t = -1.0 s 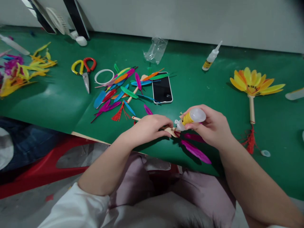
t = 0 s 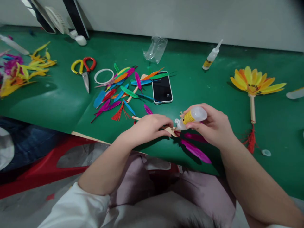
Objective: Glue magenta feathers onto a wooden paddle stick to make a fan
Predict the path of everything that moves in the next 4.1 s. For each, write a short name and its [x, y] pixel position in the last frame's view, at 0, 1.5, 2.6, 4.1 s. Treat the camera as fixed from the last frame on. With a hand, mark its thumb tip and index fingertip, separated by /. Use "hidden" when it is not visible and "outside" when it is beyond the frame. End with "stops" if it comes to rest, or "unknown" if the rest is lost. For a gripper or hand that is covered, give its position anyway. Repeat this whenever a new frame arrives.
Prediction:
clear glue bottle with yellow label: [192, 117] [241, 97] hidden [214, 89]
wooden paddle stick with magenta feathers: [169, 131] [170, 131] [167, 122] [164, 113]
magenta feather: hidden [192, 125] [192, 125] [201, 125]
left hand: [173, 135]/[173, 128] [173, 136]/[173, 129] [170, 127]/[169, 121] [167, 117]/[165, 110]
right hand: [184, 126]/[185, 116] [252, 97]/[226, 85] unknown

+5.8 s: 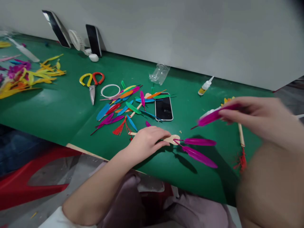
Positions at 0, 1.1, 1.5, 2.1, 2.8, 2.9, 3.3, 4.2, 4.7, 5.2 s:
magenta feather: [212, 117] [187, 123] [186, 123] [190, 124] [189, 125] [190, 125] [190, 126] stops
right hand: [212, 117]/[212, 115] [190, 120]/[192, 123] [190, 120]/[191, 123] [193, 121]/[195, 123] [192, 123]/[194, 124] [193, 123]/[195, 125] [192, 124]/[194, 125] [191, 125]/[190, 123] [191, 126]/[189, 126] [190, 128]/[187, 127]

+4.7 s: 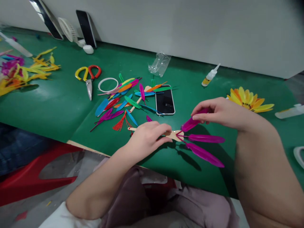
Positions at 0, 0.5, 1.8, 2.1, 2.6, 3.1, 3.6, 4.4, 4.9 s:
wooden paddle stick with magenta feathers: [172, 135] [173, 135] [172, 135] [172, 135] [173, 135] [172, 135] [172, 135] [167, 125] [171, 125]
magenta feather: [193, 122] [193, 122] [193, 122] [193, 123] [193, 123] [193, 123] [193, 122] [175, 103] [171, 103]
left hand: [172, 139]/[171, 133] [172, 139]/[171, 133] [172, 139]/[171, 133] [172, 139]/[172, 133] [172, 139]/[171, 133] [172, 139]/[171, 133] [172, 139]/[171, 134] [166, 129]/[165, 126] [169, 131]/[166, 132]
right hand: [195, 120]/[193, 120] [194, 122]/[191, 120] [193, 122]/[191, 122] [193, 122]/[191, 122] [193, 123]/[191, 122] [192, 123]/[191, 123] [193, 121]/[191, 119] [248, 103]/[246, 101] [201, 121]/[195, 123]

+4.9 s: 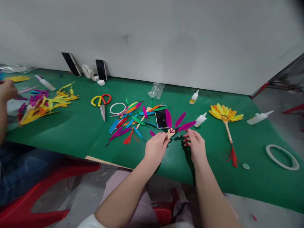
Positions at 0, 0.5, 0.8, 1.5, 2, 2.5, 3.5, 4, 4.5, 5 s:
wooden paddle stick with magenta feathers: [170, 135] [172, 137] [172, 137] [173, 144] [171, 145] stops
magenta feather: [168, 118] [170, 118] [169, 118] [159, 126] [156, 127] stops
left hand: [169, 140]/[167, 141] [173, 142]/[170, 143] [175, 141]/[168, 139] [164, 129]/[164, 130] [163, 129]/[163, 130] [163, 129]/[163, 130] [162, 129]/[162, 131] [163, 129]/[162, 132] [161, 127]/[163, 129] [160, 126]/[162, 130]
right hand: [190, 129]/[187, 132] [174, 140]/[171, 140] [174, 140]/[172, 141] [172, 143]/[173, 146] [170, 145]/[171, 148] stops

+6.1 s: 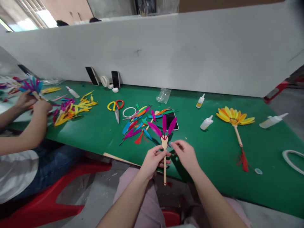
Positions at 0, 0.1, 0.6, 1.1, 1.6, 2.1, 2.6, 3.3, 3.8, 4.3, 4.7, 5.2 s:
wooden paddle stick with magenta feathers: [165, 146] [162, 147] [153, 146] [144, 136] [140, 135] [144, 136] [146, 137] stops
magenta feather: [154, 129] [151, 129] [142, 129] [130, 123] [129, 133] [130, 132] stops
magenta feather: [153, 115] [153, 115] [153, 114] [152, 114] [151, 113] [159, 112] [156, 122] [156, 123] [155, 123] [157, 124] stops
left hand: [169, 150]/[168, 147] [166, 151]/[166, 148] [157, 149]/[157, 147] [147, 138]/[147, 135] [143, 138]/[144, 137] [146, 138]/[148, 137] [148, 139]/[149, 138] stops
right hand: [175, 142]/[174, 144] [181, 132]/[181, 128] [193, 156]/[190, 157] [185, 146]/[184, 144] [151, 117]/[155, 116] [158, 110]/[160, 114] [155, 121]/[156, 124] [156, 122]/[157, 125] [153, 122]/[155, 126] [156, 123]/[158, 126] stops

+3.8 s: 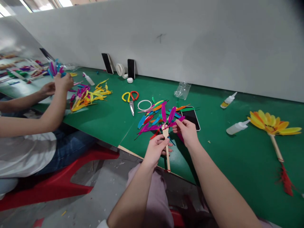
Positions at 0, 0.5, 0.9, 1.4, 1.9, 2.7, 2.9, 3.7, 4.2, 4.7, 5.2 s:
magenta feather: [178, 121] [180, 122] [184, 120] [182, 121] [183, 120] [182, 122] [185, 121] [182, 122] stops
right hand: [176, 120]/[176, 124] [179, 120]/[179, 124] [180, 119]/[181, 124] [180, 120]/[179, 123] [180, 120]/[180, 123] [180, 120]/[180, 124] [181, 120]/[181, 124] [180, 120]/[179, 124] [172, 126]/[172, 129] stops

